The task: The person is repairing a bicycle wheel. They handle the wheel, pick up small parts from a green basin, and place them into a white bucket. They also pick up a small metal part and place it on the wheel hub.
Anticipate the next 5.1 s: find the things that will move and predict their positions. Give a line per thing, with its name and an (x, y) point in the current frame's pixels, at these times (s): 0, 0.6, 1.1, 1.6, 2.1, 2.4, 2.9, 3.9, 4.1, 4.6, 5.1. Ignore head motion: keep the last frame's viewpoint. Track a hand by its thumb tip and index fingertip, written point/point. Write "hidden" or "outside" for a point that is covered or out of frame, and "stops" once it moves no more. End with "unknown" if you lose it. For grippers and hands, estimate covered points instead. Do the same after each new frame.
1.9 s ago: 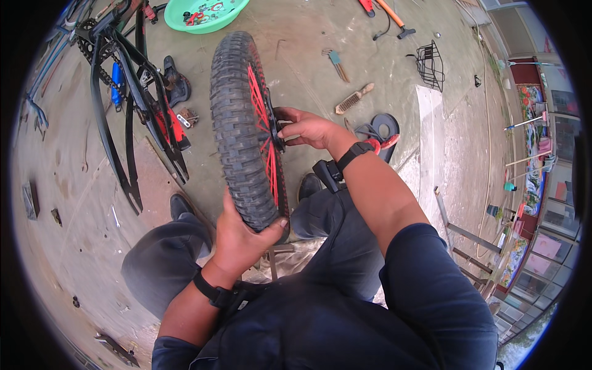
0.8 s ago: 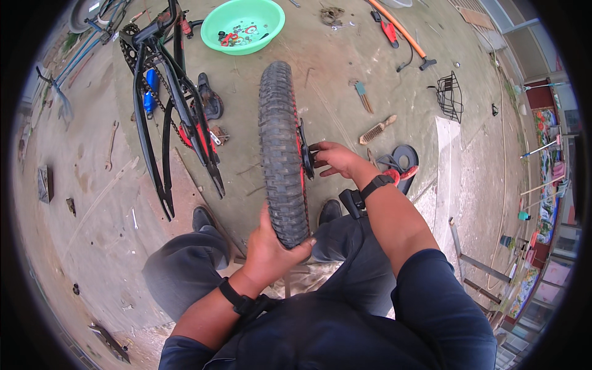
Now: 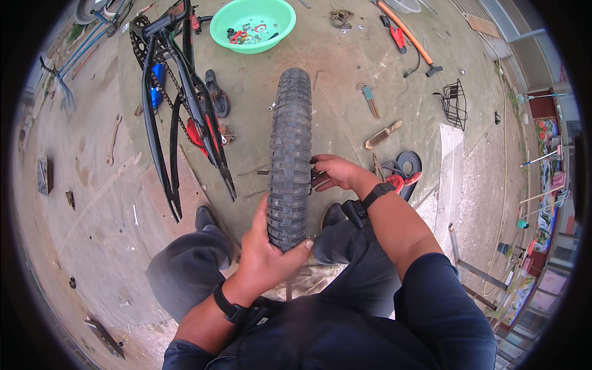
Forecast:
bicycle wheel with red spokes: (291, 165) (296, 165) (282, 167) (283, 162) (279, 167) (274, 176) (285, 169) (278, 167) stops
green plastic basin: (253, 25) (253, 25) (253, 25) (253, 25) (253, 25) (253, 25) (252, 28) (355, 114) (355, 124) (349, 126) (348, 125)
black rubber handlebar grip: (273, 36) (273, 36) (273, 36) (273, 36) (273, 36) (273, 36) (273, 36) (361, 137) stops
left hand: (310, 242)/(272, 192) (312, 244)/(273, 193) (299, 247)/(264, 199) (272, 267)/(271, 218) (254, 284)/(269, 243) (256, 281)/(277, 259) (258, 276)/(279, 249) (241, 264)/(243, 211) stops
right hand: (314, 169)/(305, 165) (313, 168)/(309, 168) (323, 152)/(316, 148) (328, 63)/(320, 61) (292, 38)/(289, 34) (279, 39)/(279, 37) (272, 36)/(270, 36) (373, 157)/(366, 156) (374, 168)/(367, 167) (369, 160)/(366, 164) (362, 163)/(362, 160)

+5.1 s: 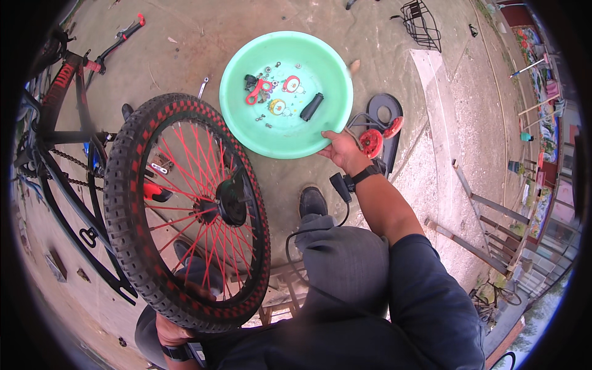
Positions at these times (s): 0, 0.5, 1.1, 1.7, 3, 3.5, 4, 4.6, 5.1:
green plastic basin: (286, 95) (303, 75) (300, 70) (296, 71) (284, 94) stops
black rubber handlebar grip: (312, 106) (321, 95) (317, 89) (318, 92) (310, 107) (311, 106) (308, 120) (301, 99) (325, 143)
left hand: (192, 338)/(181, 272) (195, 338)/(180, 272) (194, 340)/(180, 273) (195, 339)/(180, 272) (189, 337)/(186, 285) (189, 340)/(188, 290) (185, 340)/(180, 280) (187, 341)/(189, 285) (188, 346)/(179, 272)
right hand: (322, 132)/(322, 127) (329, 126)/(325, 121) (327, 123)/(322, 118) (325, 125)/(323, 118) (323, 125)/(322, 123) (322, 102)/(321, 93) (318, 117)/(313, 111) (297, 103)/(306, 96) (333, 149)/(317, 134)

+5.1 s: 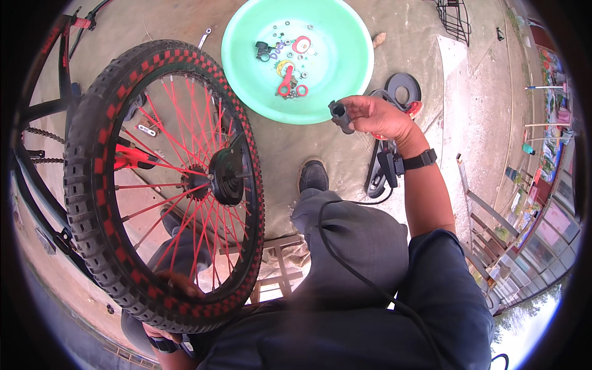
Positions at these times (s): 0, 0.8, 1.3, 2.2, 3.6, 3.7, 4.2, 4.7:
bicycle wheel with red spokes: (179, 184) (184, 184) (184, 187) (182, 188) (185, 186) (186, 186) (190, 187) (192, 189)
black rubber handlebar grip: (341, 117) (317, 150) (317, 147) (320, 149) (312, 148) stops
left hand: (183, 348)/(167, 264) (179, 340)/(166, 267) (160, 301)/(176, 279) (173, 325)/(172, 276) (158, 291)/(169, 270) (152, 291)/(169, 276) (158, 308)/(162, 264) (159, 309)/(164, 264)
right hand: (351, 126)/(334, 105) (325, 157)/(319, 144) (326, 147)/(320, 143) (334, 152)/(331, 145) (321, 158)/(321, 152) stops

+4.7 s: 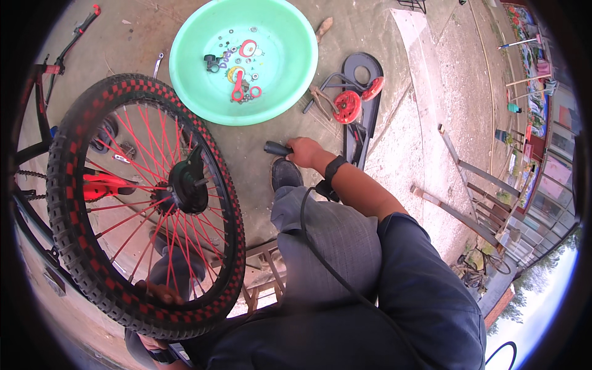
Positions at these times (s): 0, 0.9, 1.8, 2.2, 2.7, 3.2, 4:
green plastic basin: (244, 58) (244, 58) (244, 58) (245, 59) (298, 25) (370, 22) (340, 23)
left hand: (141, 317)/(142, 275) (147, 310)/(150, 283) (168, 334)/(153, 284) (178, 328)/(157, 282) (174, 334)/(153, 275) (177, 328)/(159, 281) (156, 296)/(161, 284)
right hand: (288, 158)/(288, 149) (295, 156)/(294, 147) (296, 99)/(291, 103) (285, 97)/(280, 97) (332, 81)/(326, 79) (382, 78)/(376, 75) (363, 78)/(356, 78)

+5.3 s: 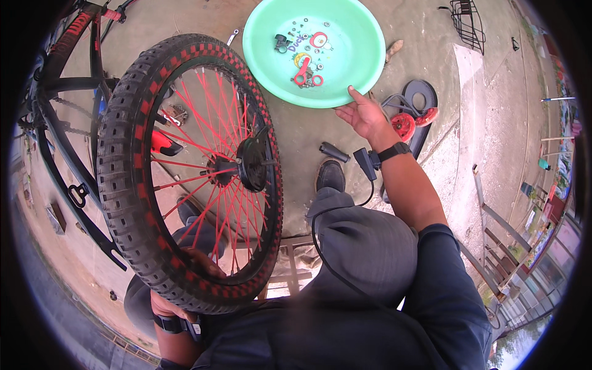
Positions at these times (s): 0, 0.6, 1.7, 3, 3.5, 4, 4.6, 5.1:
bicycle wheel with red spokes: (202, 172) (201, 174) (236, 196) (276, 216) (243, 224) (236, 224) (221, 221) (219, 213)
black rubber handlebar grip: (334, 152) (333, 151) (411, 101) (386, 243) (423, 254) (372, 233) (419, 276) (440, 256)
left hand: (196, 328)/(200, 252) (199, 331)/(197, 252) (292, 316)/(284, 257) (308, 316)/(298, 268) (271, 315)/(264, 261) (247, 312)/(239, 258) (202, 304)/(190, 241) (198, 294)/(184, 232)
right hand: (349, 88)/(341, 92) (342, 163)/(344, 153) (426, 118)/(420, 101) (409, 189)/(381, 112) (434, 178)/(389, 142) (368, 183)/(362, 134) (407, 200)/(387, 145) (419, 188)/(416, 141)

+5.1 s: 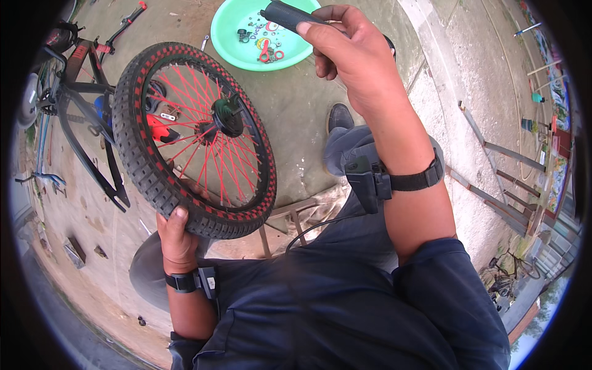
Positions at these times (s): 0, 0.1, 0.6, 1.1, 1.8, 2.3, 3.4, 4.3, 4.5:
bicycle wheel with red spokes: (199, 137) (198, 137) (195, 136) (196, 136) (218, 127) (238, 132) (228, 141) stops
black rubber handlebar grip: (298, 19) (305, 21) (310, 30) (389, 6) (348, 40) (306, 75) (318, 66) stops
left hand: (181, 209)/(175, 169) (182, 209)/(175, 168) (182, 208)/(181, 175) (184, 207)/(180, 171) (274, 220)/(240, 160) (299, 240)/(269, 164) (305, 232)/(267, 156) stops
right hand: (301, 27)/(308, 20) (301, 27)/(310, 17) (298, 40)/(306, 17) (403, 5)/outside (347, 22)/(342, 15) (287, 51)/(279, 50) (296, 36)/(282, 39) (296, 26)/(289, 44) (301, 21)/(292, 39)

